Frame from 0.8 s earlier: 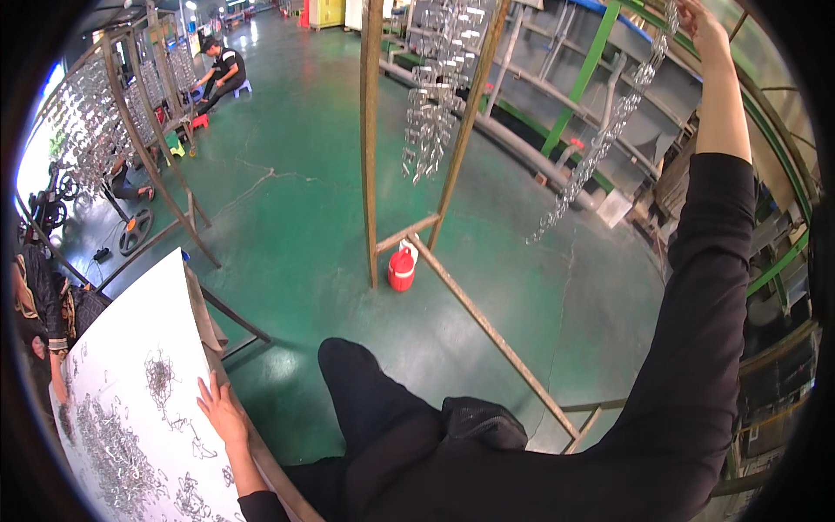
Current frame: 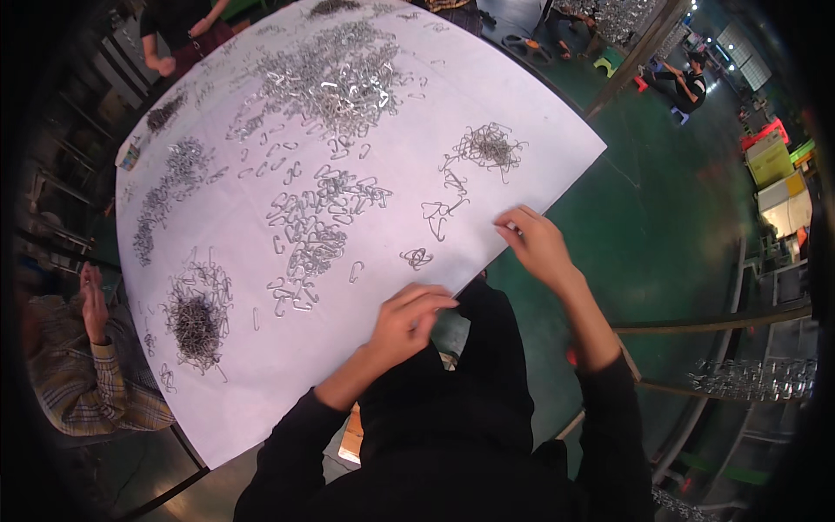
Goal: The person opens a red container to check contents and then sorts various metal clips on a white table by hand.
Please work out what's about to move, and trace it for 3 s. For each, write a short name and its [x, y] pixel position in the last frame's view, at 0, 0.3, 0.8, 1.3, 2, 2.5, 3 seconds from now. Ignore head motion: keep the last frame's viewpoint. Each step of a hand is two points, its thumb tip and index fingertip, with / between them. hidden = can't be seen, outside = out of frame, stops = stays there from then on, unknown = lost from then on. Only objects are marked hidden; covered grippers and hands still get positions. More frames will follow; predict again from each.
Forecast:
small bunch of thin wire hooks: [453, 175] [453, 175] [454, 172] [448, 190] [441, 170] [433, 174] [476, 215]
left hand: [429, 308]/[452, 301] [395, 315]/[414, 309] [390, 311]/[408, 305] [393, 311]/[411, 307] [394, 312]/[411, 305] [395, 306]/[411, 299] [342, 217]/[340, 205]
right hand: [509, 226]/[507, 219] [480, 194]/[474, 190] [471, 179]/[467, 178] [453, 205]/[454, 202] [457, 173]/[453, 172] [443, 181]/[448, 180] [483, 209]/[481, 210]

